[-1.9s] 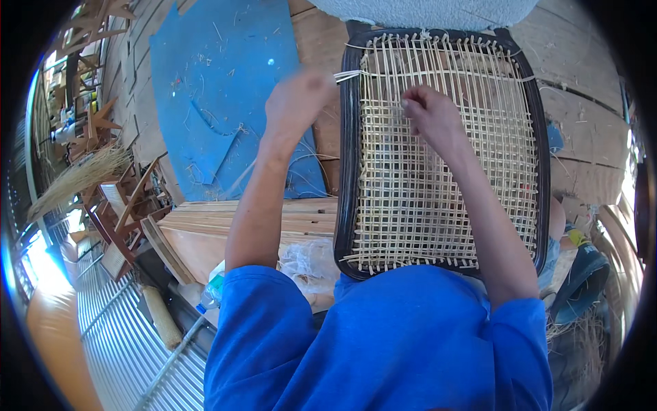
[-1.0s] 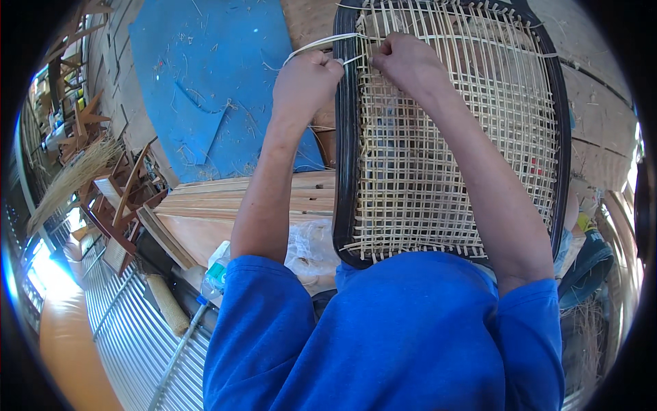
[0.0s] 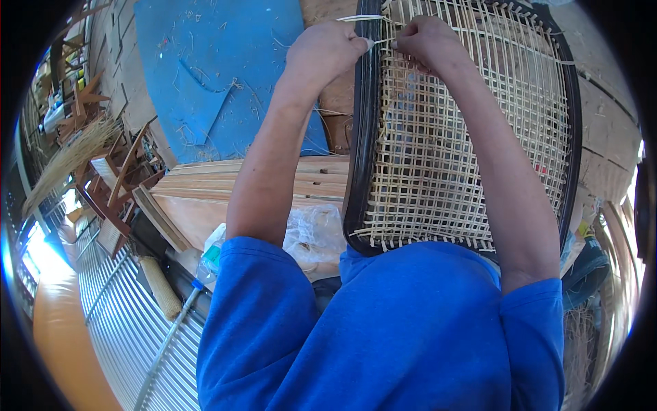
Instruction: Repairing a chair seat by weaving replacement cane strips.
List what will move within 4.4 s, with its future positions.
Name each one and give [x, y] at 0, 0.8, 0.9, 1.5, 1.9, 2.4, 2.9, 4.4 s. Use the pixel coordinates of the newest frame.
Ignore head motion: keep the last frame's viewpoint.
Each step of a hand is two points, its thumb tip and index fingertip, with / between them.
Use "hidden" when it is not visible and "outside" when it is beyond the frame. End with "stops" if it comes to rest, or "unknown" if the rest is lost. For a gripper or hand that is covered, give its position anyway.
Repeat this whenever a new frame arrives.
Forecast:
single long cane strip: [376, 42] [357, 45] [379, 42] [392, 31] [372, 29] [370, 29] [369, 29] [379, 22]
bunch of cane leader strips: [467, 30] [467, 30] [467, 30] [483, 40] [476, 33] stops
left hand: [363, 45]/[348, 50] [359, 4]/outside outside [373, 31]/[370, 27] [374, 31]/[367, 22] [371, 31]/[369, 23] [371, 30]/[370, 23] [371, 24]/[363, 19]
right hand: [399, 42]/[406, 39] outside outside [428, 32]/[424, 27] [414, 48]/[412, 41] [414, 44]/[412, 36] [411, 44]/[410, 38] [409, 38]/[409, 33]

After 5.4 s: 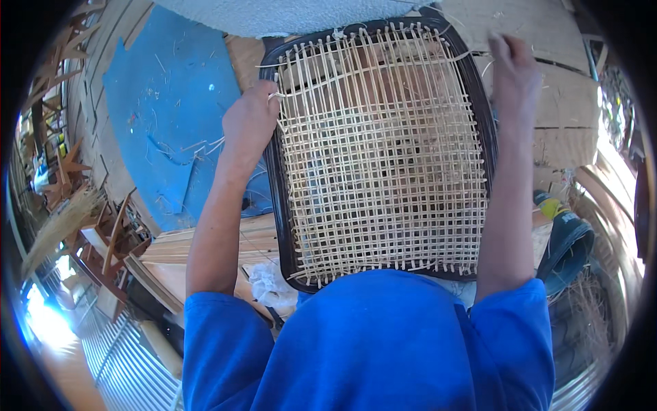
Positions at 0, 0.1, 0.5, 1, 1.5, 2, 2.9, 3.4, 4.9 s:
single long cane strip: [271, 97] [272, 96] [284, 96] [224, 127] [209, 116] [254, 77] [228, 110] [255, 112] [288, 105]
bunch of cane leader strips: [370, 69] [371, 68] [372, 69] [378, 76] [367, 80] [374, 77] [367, 80] [379, 80] [409, 76]
left hand: [274, 96]/[270, 91] [274, 95]/[270, 91] [278, 96]/[278, 94] [281, 102]/[279, 95] [268, 98]/[265, 91] [273, 98]/[270, 91] [248, 105]/[248, 106] [241, 109]/[244, 108] [270, 106]/[269, 105]
right hand: [478, 33]/[481, 32] [486, 43]/[493, 44] [483, 43]/[476, 48] [520, 53]/[510, 52] [538, 59]/[528, 56] [481, 56]/[477, 56] [485, 55]/[480, 58] [515, 61]/[513, 62] [609, 89]/[606, 85]

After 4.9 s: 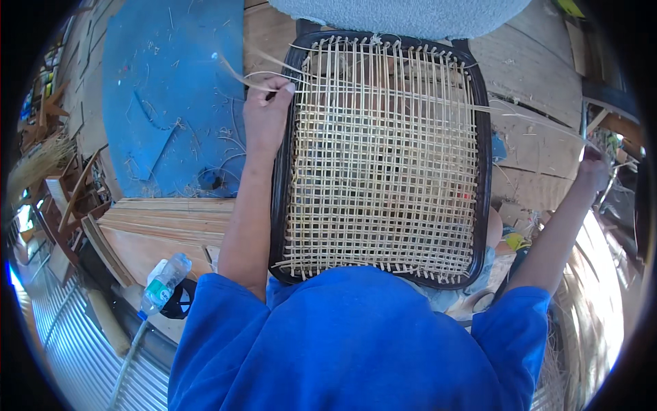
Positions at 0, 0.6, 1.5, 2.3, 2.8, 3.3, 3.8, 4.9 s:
single long cane strip: [300, 91] [301, 87] [300, 90] [285, 98] [319, 96] stops
bunch of cane leader strips: [411, 95] [403, 89] [399, 86] [388, 85] [393, 89] [395, 91] [351, 82] [385, 89]
left hand: [288, 86]/[285, 85] [289, 78]/[290, 77] [277, 77]/[279, 86] [233, 95]/[251, 103] [285, 60]/[286, 58] [274, 63]/[268, 62] [138, 68]/[141, 70] [296, 72]/[286, 51]
right hand: [596, 151]/[593, 147] [504, 116]/[500, 119] [498, 113]/[497, 113] [521, 118]/[495, 113] [522, 112]/[520, 107] [517, 101]/[509, 100] [515, 93]/[508, 93] [507, 72]/[501, 75]

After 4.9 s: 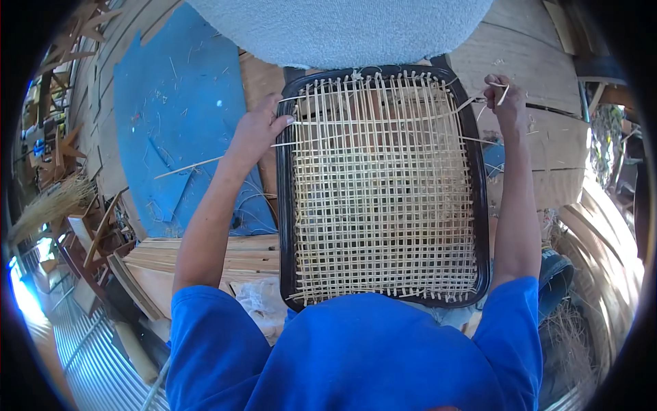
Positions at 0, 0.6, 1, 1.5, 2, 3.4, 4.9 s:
single long cane strip: [323, 139] [307, 140] [306, 140] [323, 152] [323, 152] [323, 152] [321, 158]
left hand: [289, 119]/[278, 100] [376, 148]/[371, 125] [383, 140]/[367, 114] [479, 347]/[503, 269] outside [448, 189]/[437, 155] [461, 180]/[453, 151]
right hand: [489, 77]/[485, 80] [414, 143]/[412, 127] [400, 135]/[407, 115] [479, 179]/[488, 160] [475, 188]/[485, 175] [482, 212]/[489, 200] [484, 219]/[490, 206]

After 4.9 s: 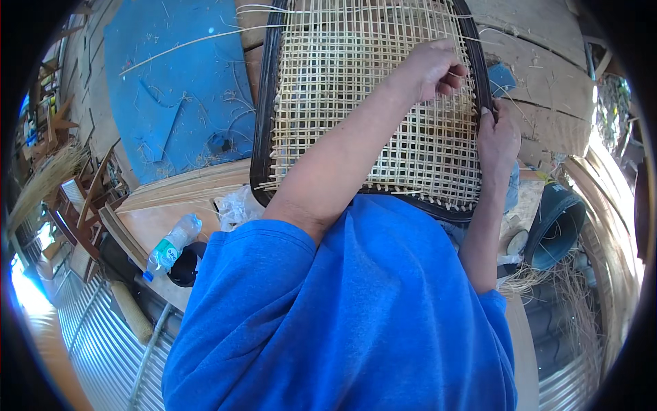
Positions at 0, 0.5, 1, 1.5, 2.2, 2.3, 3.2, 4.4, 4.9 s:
single long cane strip: [308, 27] [309, 24] [306, 24] [317, 23] [326, 20] [334, 19] [294, 26] [318, 22] [319, 22]
black-handled cutting pliers: hidden hidden hidden hidden [464, 270] [464, 270] [472, 246] [494, 273] [513, 60]
left hand: [460, 63]/[449, 45] [461, 72]/[448, 51] [443, 28]/[446, 29] [473, 43]/[476, 39] [469, 36]/[466, 32] [472, 38]/[469, 35] [491, 52]/[491, 53] [485, 49]/[485, 45] [486, 51]/[484, 48]
right hand: [490, 112]/[495, 102] [490, 110]/[495, 101] [518, 100]/[522, 94] [492, 46]/[489, 46] [546, 207]/[546, 199] [527, 235]/[525, 230] [465, 240]/[471, 238] [491, 276]/[494, 260] [510, 73]/[519, 81]

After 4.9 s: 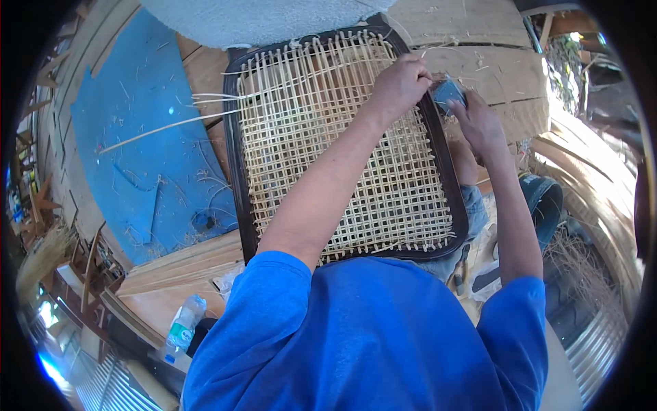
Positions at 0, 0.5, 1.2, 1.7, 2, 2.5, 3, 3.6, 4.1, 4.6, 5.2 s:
black-handled cutting pliers: [455, 95] [451, 295] [451, 295] [451, 295] [451, 295] [451, 295] hidden hidden hidden hidden hidden
thin glue applicator stick: hidden hidden [461, 243] [470, 237] [467, 235] [471, 238] [485, 208] [504, 154] [452, 79] [437, 74] [437, 78]
left hand: [428, 85]/[426, 81] [436, 110]/[437, 95] [467, 225]/[478, 214] [465, 236]/[476, 220] [464, 235]/[475, 218] [462, 236]/[472, 216] [479, 243]/[488, 231] [416, 80]/[413, 75] [411, 74]/[415, 72] [417, 78]/[418, 76] [416, 78]/[417, 75]
right hand: [455, 99]/[466, 101] [452, 268]/[457, 268] [466, 247]/[470, 241] [472, 245]/[473, 238] [470, 240]/[469, 235] [476, 249]/[475, 243] [485, 265]/[487, 257] [505, 163]/[507, 153] [463, 95]/[462, 86] [452, 90]/[449, 81] [449, 93]/[447, 85]

